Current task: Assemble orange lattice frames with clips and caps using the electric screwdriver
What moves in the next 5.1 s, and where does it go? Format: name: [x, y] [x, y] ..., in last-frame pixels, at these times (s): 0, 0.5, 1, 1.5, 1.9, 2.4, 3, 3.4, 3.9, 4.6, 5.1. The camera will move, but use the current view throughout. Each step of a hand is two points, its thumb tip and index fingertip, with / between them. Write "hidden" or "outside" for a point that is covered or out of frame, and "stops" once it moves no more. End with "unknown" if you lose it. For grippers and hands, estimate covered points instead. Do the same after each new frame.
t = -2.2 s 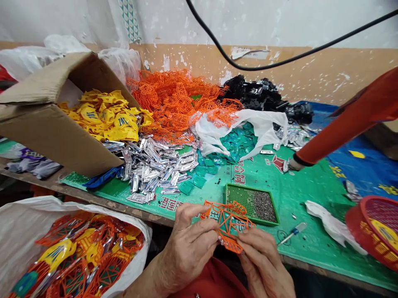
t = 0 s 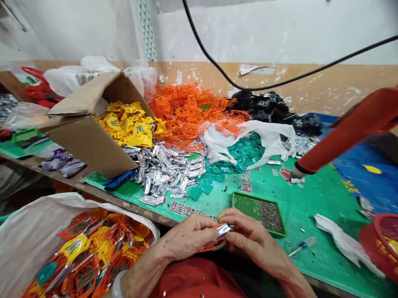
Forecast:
orange lattice frame with green cap: [215, 240] [211, 250] [214, 229] [211, 227] [212, 229] [213, 228] [217, 231] [218, 232] [220, 232] [220, 232] [221, 236]
orange electric screwdriver: [348, 132] [348, 132] [348, 132] [332, 136] [324, 158] [314, 163] [312, 163] [324, 160] [343, 172] [323, 170] [325, 176]
silver clip: [222, 229] [221, 234] [216, 218] [216, 215] [217, 217] [217, 217] [221, 218] [222, 219] [224, 220] stops
left hand: [227, 231]/[219, 249] [231, 234]/[221, 245] [222, 217]/[215, 234] [225, 214]/[218, 228] [225, 216]/[220, 228] [223, 216]/[222, 228] [229, 216]/[227, 230] [230, 217]/[228, 232] [232, 219]/[233, 232] [233, 220]/[229, 233] [233, 222]/[233, 234]
right hand: [225, 231]/[217, 231] [226, 237]/[216, 230] [357, 155]/outside [299, 138]/[309, 129] [280, 162]/[286, 155] [276, 166]/[282, 167] [273, 168]/[280, 167] [282, 165]/[287, 166] [284, 186]/[297, 165] [262, 189]/[274, 162] [255, 193]/[261, 177]

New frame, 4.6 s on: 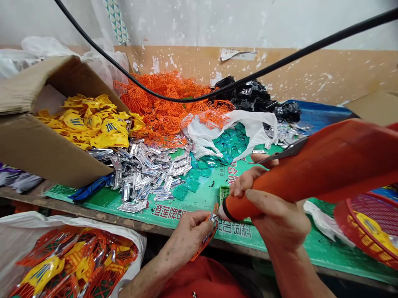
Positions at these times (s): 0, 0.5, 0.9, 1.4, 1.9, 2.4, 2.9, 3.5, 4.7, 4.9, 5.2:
orange lattice frame with green cap: [207, 235] [208, 239] [208, 234] [207, 219] [198, 218] [204, 218] [205, 207] [214, 218] [213, 232] stops
orange electric screwdriver: [314, 170] [314, 175] [339, 171] [299, 157] [297, 157] [300, 157] [296, 157] [327, 154] [322, 199] [320, 195] [315, 195]
silver clip: [212, 222] [212, 223] [210, 220] [206, 218] [197, 210] [201, 215] [198, 209] [210, 210] [214, 224] stops
left hand: [220, 220]/[217, 234] [220, 222]/[221, 234] [218, 220]/[221, 225] [209, 222]/[209, 232] [202, 206]/[203, 209] [206, 227]/[208, 220] [201, 217]/[205, 209] [208, 216]/[215, 212] [219, 230]/[228, 223] [220, 230]/[228, 227] [220, 229]/[228, 222]
right hand: [246, 190]/[257, 157] [239, 194]/[244, 174] [257, 184]/[270, 156] [262, 161]/[268, 161] [261, 161]/[267, 159] [262, 161]/[266, 160] [260, 161]/[266, 160] [276, 160]/[287, 155] [284, 204]/[290, 165] [276, 202]/[283, 164] [267, 202]/[277, 164]

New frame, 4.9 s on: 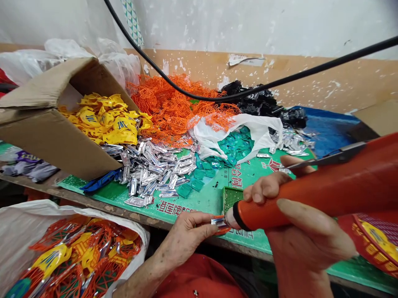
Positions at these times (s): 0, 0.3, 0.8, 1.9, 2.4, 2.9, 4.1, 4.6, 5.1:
orange lattice frame with green cap: [218, 228] [217, 228] [218, 231] [218, 218] [215, 206] [192, 223] [174, 222] [181, 220] [183, 219]
orange electric screwdriver: [323, 189] [318, 188] [322, 190] [339, 169] [373, 101] stops
silver clip: [219, 222] [218, 222] [218, 224] [217, 219] [202, 201] hidden hidden hidden hidden
silver clip: hidden hidden hidden hidden hidden hidden [190, 180] [210, 215] [197, 210]
left hand: [225, 226]/[232, 224] [224, 225]/[232, 220] [228, 229]/[235, 223] [213, 224]/[215, 224] [198, 209]/[203, 204] [189, 221]/[191, 204] [167, 213]/[169, 212] [177, 211]/[176, 210] [182, 209]/[182, 209]
right hand: [282, 198]/[290, 164] [274, 197]/[284, 164] [254, 201]/[275, 173] [291, 169]/[309, 156] [230, 206]/[238, 183] [185, 245]/[182, 212] [185, 187]/[190, 184] [204, 224]/[213, 223] [196, 215]/[201, 215]

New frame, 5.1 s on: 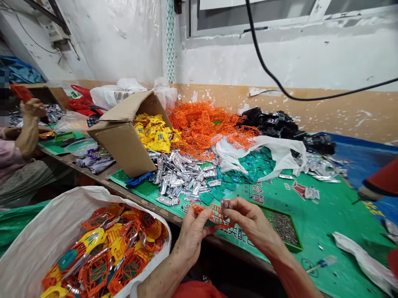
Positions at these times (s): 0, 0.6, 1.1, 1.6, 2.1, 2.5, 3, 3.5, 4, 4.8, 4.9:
orange lattice frame with green cap: [211, 215] [213, 210] [220, 217] [224, 214] [229, 217] [237, 219] [237, 226] stops
silver clip: [225, 208] [220, 214] [220, 219] [227, 217] [232, 230] [237, 241] [243, 246] [241, 246] [230, 247] hidden hidden
left hand: [211, 206]/[209, 209] [206, 204]/[206, 199] [226, 222]/[230, 223] [225, 218]/[229, 221] [226, 224]/[232, 225] [230, 233]/[237, 234] [234, 243]/[241, 247] [233, 246]/[241, 248] stops
right hand: [225, 210]/[227, 214] [224, 217]/[223, 224] [227, 223]/[222, 223] [234, 218]/[234, 217] [243, 232]/[239, 232] [247, 242]/[243, 240] [249, 247]/[244, 243] [247, 245]/[243, 241] [247, 246]/[242, 242] [245, 243]/[242, 243] [245, 243]/[242, 243]

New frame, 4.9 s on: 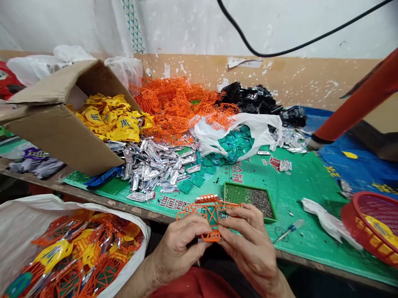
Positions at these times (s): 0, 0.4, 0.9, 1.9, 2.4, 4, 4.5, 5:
orange lattice frame with green cap: [210, 215] [214, 212] [214, 217] [200, 225] [199, 231] [206, 220] [206, 211] [206, 211]
orange electric screwdriver: [357, 103] [357, 103] [357, 103] [357, 103] [357, 103] [328, 93] [291, 116] [273, 133]
silver clip: [207, 199] [212, 195] [217, 198] [197, 209] hidden hidden hidden hidden
silver clip: hidden hidden hidden hidden [206, 227] [206, 212] [207, 204] [207, 202]
left hand: [207, 238]/[217, 239] [206, 233]/[215, 225] [199, 235]/[208, 238] [191, 242]/[200, 248] [207, 240]/[206, 246] [211, 216]/[207, 223] [212, 207]/[211, 213] [213, 205]/[212, 214]
right hand: [220, 232]/[217, 234] [223, 230]/[219, 229] [227, 236]/[220, 232] [208, 239]/[211, 247] [203, 226]/[207, 231] [288, 111]/[300, 103] [250, 145]/[255, 135] [241, 149]/[247, 149]

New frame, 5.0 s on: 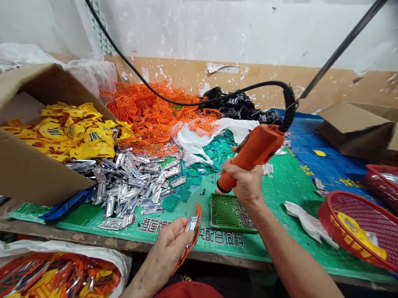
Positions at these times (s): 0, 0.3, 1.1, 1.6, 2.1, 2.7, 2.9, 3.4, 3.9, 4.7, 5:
silver clip: [192, 224] [191, 224] [194, 223] [197, 223] [196, 225] [197, 224] [197, 225] [196, 226] [185, 219] [187, 222] [187, 222]
left hand: [197, 229]/[198, 237] [197, 228]/[199, 235] [203, 227]/[206, 230] [203, 228]/[209, 226] [200, 232]/[206, 234] [201, 232]/[206, 235] [202, 232]/[206, 234] [202, 232]/[206, 237] [193, 221]/[192, 227] [196, 221]/[192, 231] [197, 220]/[193, 231]
right hand: [223, 163]/[229, 163] [222, 164]/[228, 161] [221, 167]/[226, 166] [246, 166]/[257, 155] [227, 185]/[240, 158] [224, 185]/[237, 159] [222, 187]/[235, 158] [212, 196]/[219, 190] [238, 171]/[252, 150] [221, 167]/[226, 167] [220, 167]/[226, 165]

